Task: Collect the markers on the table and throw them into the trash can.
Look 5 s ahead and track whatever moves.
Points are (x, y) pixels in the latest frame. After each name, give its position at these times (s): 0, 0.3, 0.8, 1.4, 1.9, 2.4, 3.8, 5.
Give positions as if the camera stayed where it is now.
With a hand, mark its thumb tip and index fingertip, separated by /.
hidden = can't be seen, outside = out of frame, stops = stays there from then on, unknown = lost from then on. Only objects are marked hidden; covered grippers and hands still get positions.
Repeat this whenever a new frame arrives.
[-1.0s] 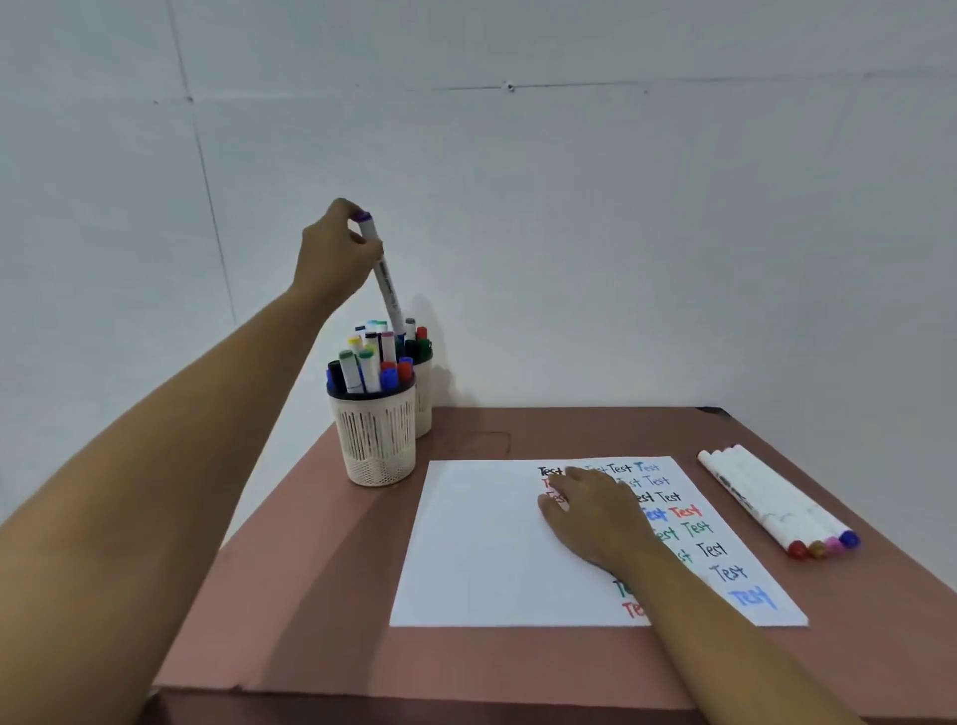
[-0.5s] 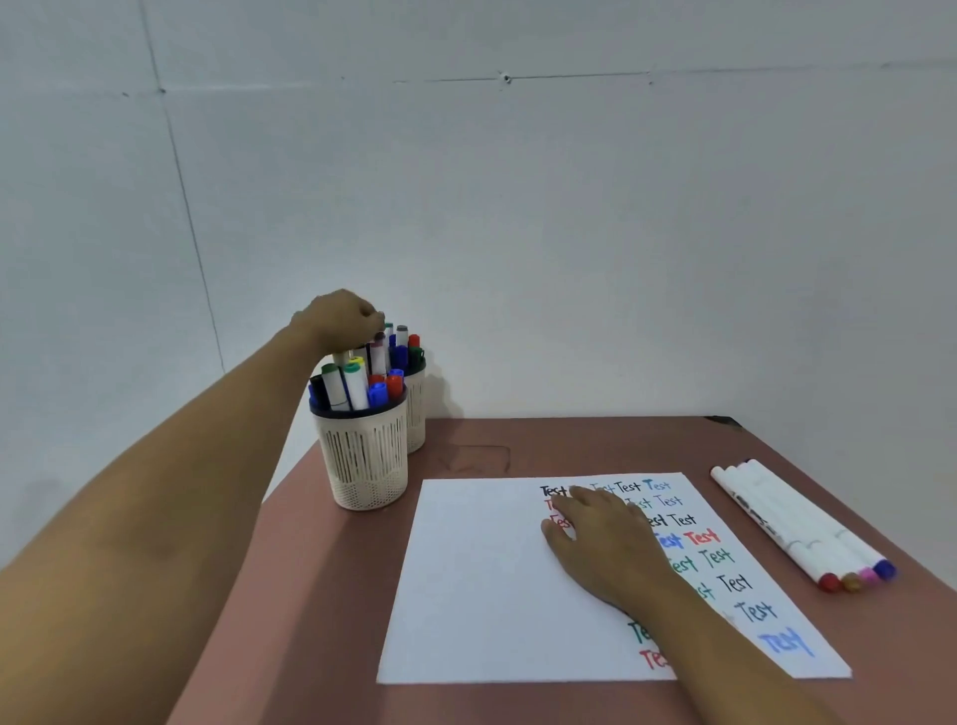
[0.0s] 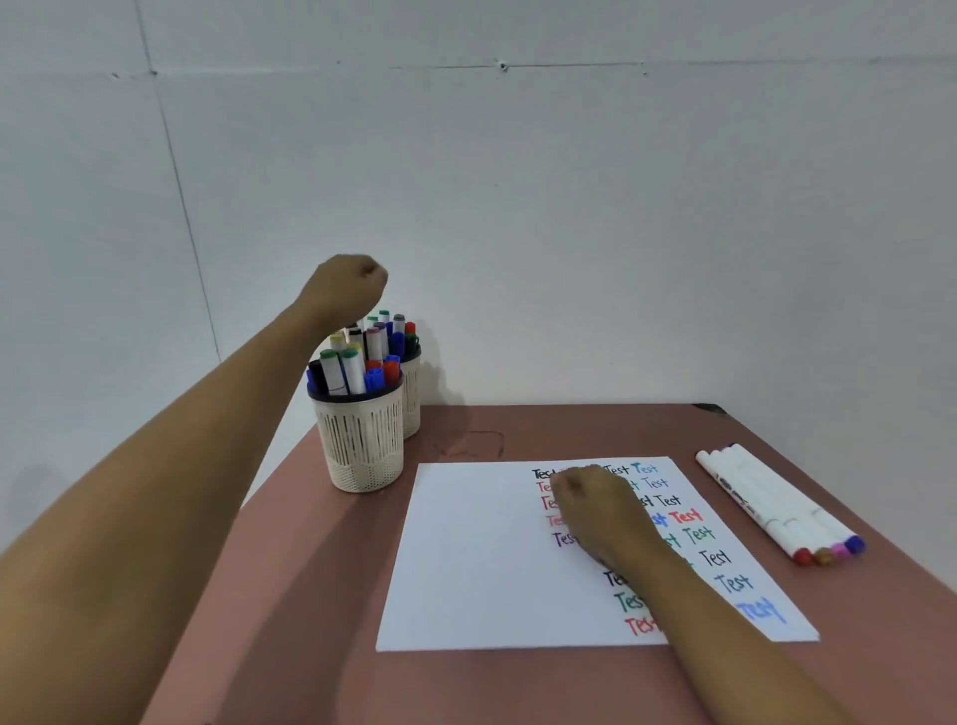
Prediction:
bunch of white markers: (776, 504) (776, 504) (776, 504) (776, 504) (776, 504) (776, 504) (748, 465) outside
white paper with colorful writing: (571, 547) (571, 547) (571, 547) (566, 546) (558, 535) (551, 532) (562, 525) (562, 525)
left hand: (376, 264)/(385, 284) (446, 382)/(447, 402) (403, 503)/(404, 515) (411, 508)/(412, 509) (413, 498)/(412, 498) (432, 494)/(423, 488) (623, 490)/(623, 477) outside
right hand: (560, 475)/(553, 511) (616, 473)/(617, 497) (725, 535)/(715, 538) (711, 518)/(717, 503) (702, 509)/(697, 502) (708, 505)/(692, 489) (770, 486)/(745, 448) outside

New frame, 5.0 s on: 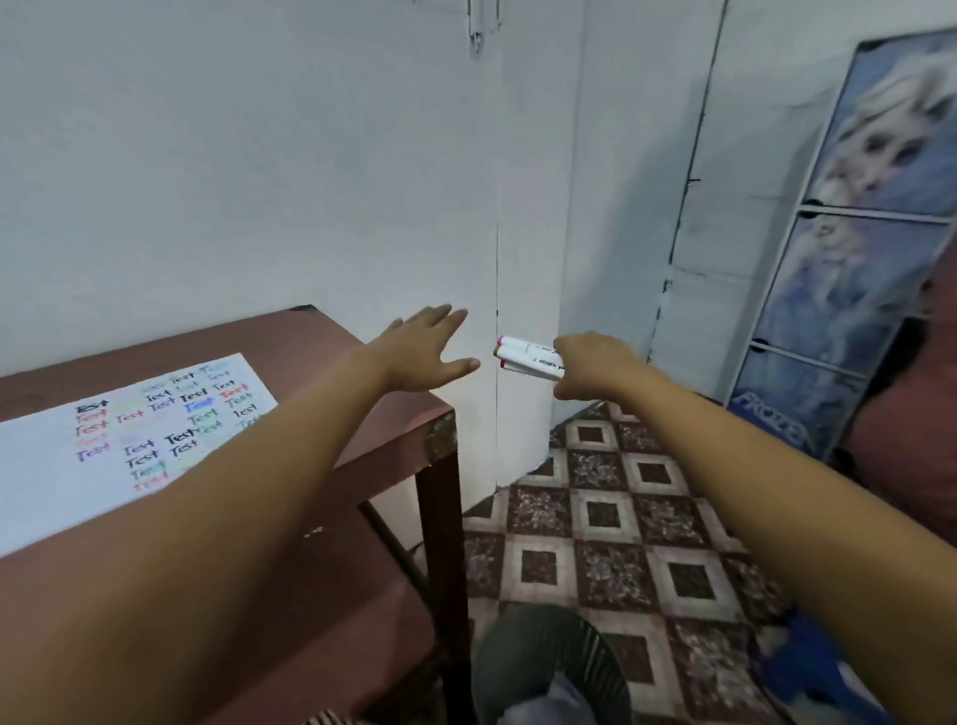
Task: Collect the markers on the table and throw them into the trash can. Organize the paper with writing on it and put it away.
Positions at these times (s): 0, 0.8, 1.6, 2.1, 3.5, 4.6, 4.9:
bunch of white markers: (538, 359) (621, 559) (577, 684) (553, 707) hidden hidden hidden
left hand: (476, 360)/(462, 305) (588, 560)/(577, 490) (559, 668)/(551, 597) (562, 648)/(553, 581) (480, 322)/(452, 263) outside outside
right hand: (565, 384)/(561, 368) (635, 581)/(633, 561) (576, 688)/(575, 666) (582, 643)/(591, 608) (503, 317)/(516, 280) (257, 382)/(254, 388) (254, 379)/(246, 389)

